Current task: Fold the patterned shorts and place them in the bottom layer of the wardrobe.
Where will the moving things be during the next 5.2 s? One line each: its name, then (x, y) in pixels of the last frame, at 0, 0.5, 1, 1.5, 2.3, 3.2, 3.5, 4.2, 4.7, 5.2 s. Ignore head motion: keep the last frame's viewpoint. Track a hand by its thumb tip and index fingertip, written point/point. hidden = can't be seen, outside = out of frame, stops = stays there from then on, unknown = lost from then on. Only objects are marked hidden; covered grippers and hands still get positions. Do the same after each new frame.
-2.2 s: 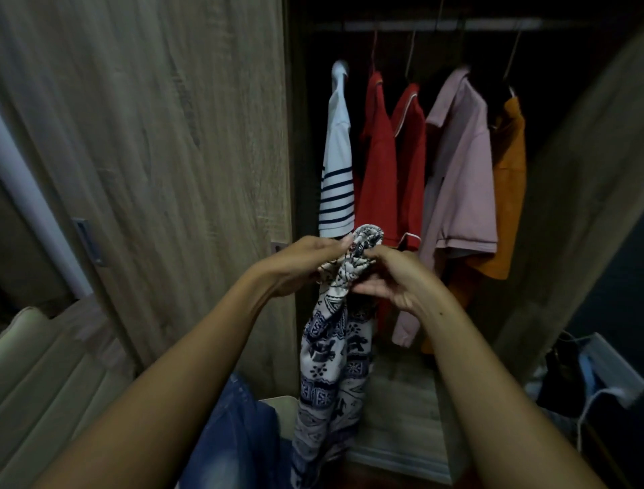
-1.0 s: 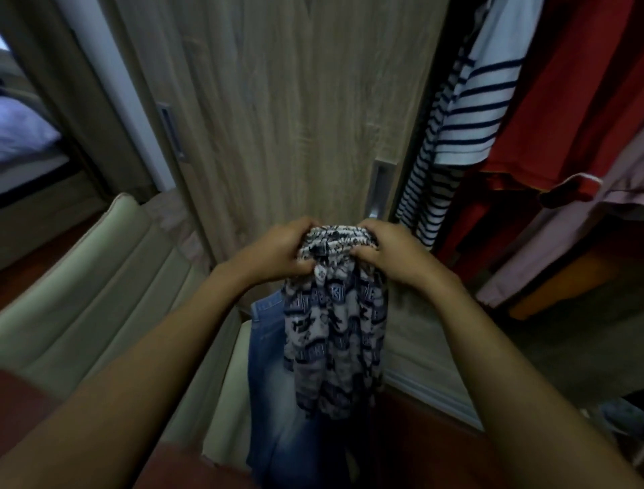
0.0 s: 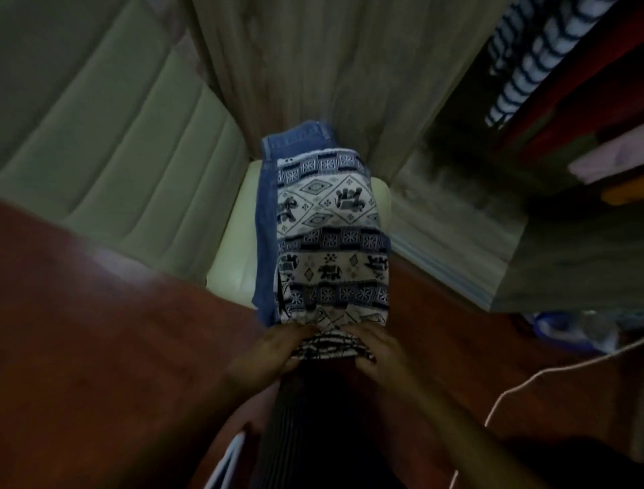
black and white patterned shorts: (331, 250) (326, 225) (324, 220) (326, 221) (322, 198) (327, 195) (326, 195) (326, 195) (327, 193) (387, 188)
left hand: (306, 355)/(319, 328) (311, 262)/(304, 237) (309, 233)/(300, 222) (293, 293)/(305, 247) (276, 176)/(273, 185) (307, 237)/(303, 190) (309, 233)/(302, 190) (320, 242)/(313, 191) (288, 216)/(296, 182) (331, 217)/(352, 180)
right hand: (356, 357)/(340, 321) (354, 265)/(361, 243) (355, 236)/(368, 215) (378, 293)/(357, 254) (372, 163)/(380, 159) (356, 224)/(343, 181) (356, 221)/(341, 181) (361, 232)/(345, 199) (361, 218)/(346, 193) (416, 228)/(408, 188)

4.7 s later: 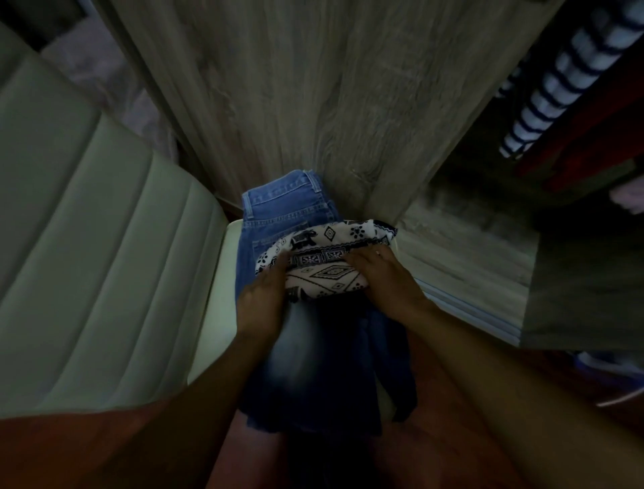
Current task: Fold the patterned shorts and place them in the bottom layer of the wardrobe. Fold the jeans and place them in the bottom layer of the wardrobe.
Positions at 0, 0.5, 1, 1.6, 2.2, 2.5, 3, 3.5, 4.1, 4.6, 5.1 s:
black and white patterned shorts: (324, 260) (401, 255) (547, 269) (525, 272) (424, 245) (413, 231) (418, 233) (403, 225) (411, 216) stops
left hand: (279, 293)/(284, 251) (334, 297)/(355, 248) (530, 291)/(506, 254) (495, 287)/(494, 254) (422, 275)/(416, 250) (417, 268)/(411, 244) (425, 254)/(414, 239) (411, 244)/(400, 230) (423, 231)/(419, 225) (455, 213)/(460, 220) (284, 220)/(284, 223)
right hand: (369, 283)/(347, 255) (443, 297)/(427, 250) (579, 302)/(560, 256) (558, 301)/(534, 270) (443, 243)/(430, 235) (435, 235)/(422, 224) (433, 243)/(428, 221) (425, 229)/(412, 209) (442, 225)/(436, 216) (466, 232)/(455, 229) (381, 210)/(373, 210)

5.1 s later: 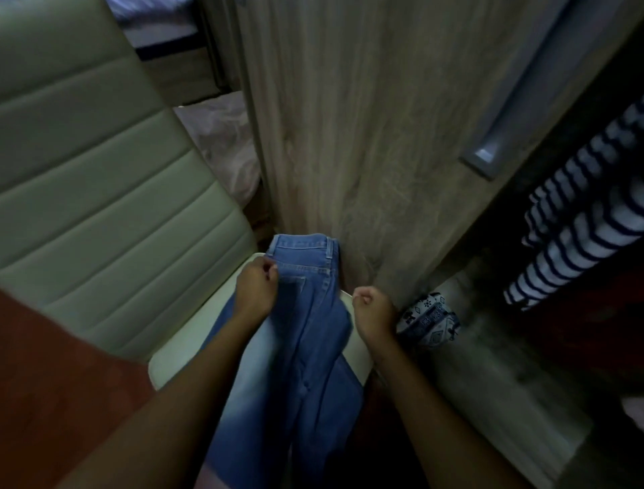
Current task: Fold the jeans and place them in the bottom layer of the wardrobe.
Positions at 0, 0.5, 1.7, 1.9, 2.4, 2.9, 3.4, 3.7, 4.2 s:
blue jeans: (287, 358) (283, 346) (280, 423) (288, 462) outside hidden hidden hidden hidden
left hand: (272, 265)/(274, 268) (272, 270)/(254, 278) (262, 352)/(293, 333) (311, 353)/(323, 337) (473, 336)/(424, 201) unknown
right hand: (359, 296)/(355, 292) (328, 271)/(344, 271) (396, 466)/(368, 367) outside/(400, 363) unknown

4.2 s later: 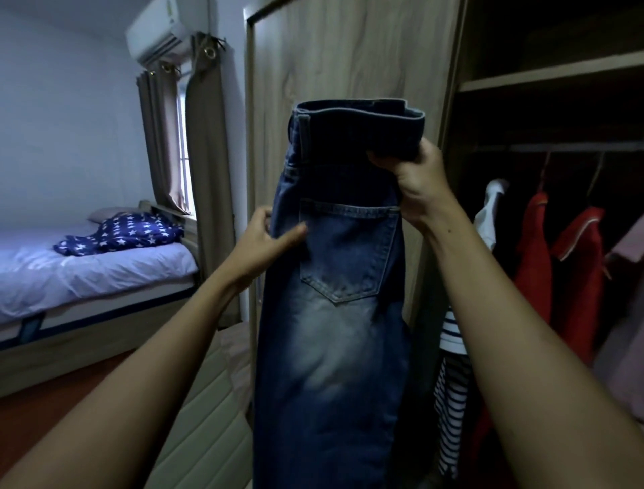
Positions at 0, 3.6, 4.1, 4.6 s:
blue jeans: (337, 297) outside outside outside
left hand: (310, 226)/(289, 220) outside unknown
right hand: (364, 159)/(376, 131) outside outside outside

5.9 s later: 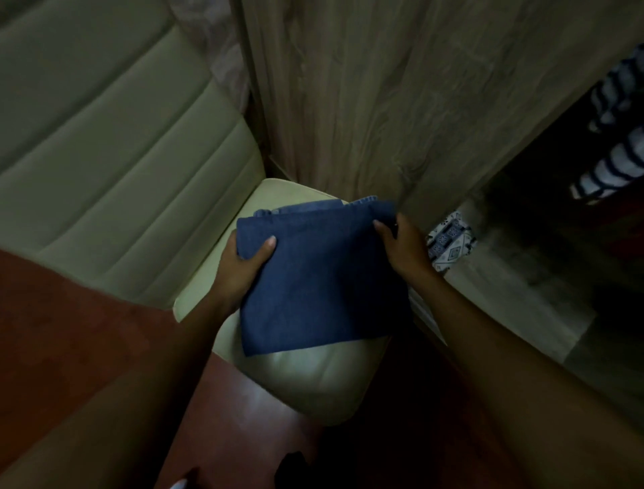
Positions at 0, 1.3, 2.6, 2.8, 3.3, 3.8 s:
black and white patterned shorts: (450, 241) (450, 241) (450, 241) (450, 241) (440, 247) (436, 244)
blue jeans: (322, 277) (326, 243) (521, 374) (484, 346) (455, 320) (447, 325)
left hand: (281, 241)/(262, 223) (299, 235)/(284, 243) (513, 379)/(490, 369) (476, 346)/(458, 339) (449, 321)/(450, 317) (447, 328)/(443, 321)
right hand: (375, 217)/(381, 217) (360, 230)/(366, 240) (559, 360)/(551, 338) (519, 314)/(517, 301) (458, 245)/(461, 242) (438, 240)/(437, 245)

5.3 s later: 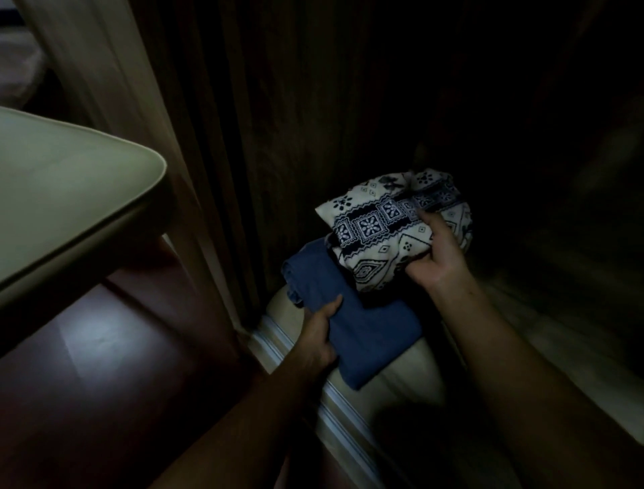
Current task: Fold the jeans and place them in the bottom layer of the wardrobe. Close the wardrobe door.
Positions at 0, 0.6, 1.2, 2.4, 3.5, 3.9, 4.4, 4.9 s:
black and white patterned shorts: (392, 224) (363, 269) (368, 270) (358, 229) (358, 229) (358, 229) (358, 229) hidden
blue jeans: (362, 323) (369, 347) (375, 343) (375, 343) (375, 343) (375, 343) (375, 343) hidden
left hand: (348, 295)/(340, 290) (303, 286)/(332, 292) (360, 298)/(351, 260) (305, 117)/(331, 152) unknown
right hand: (408, 209)/(394, 209) (369, 262)/(374, 268) (386, 261)/(407, 234) (454, 170)/(447, 166) unknown

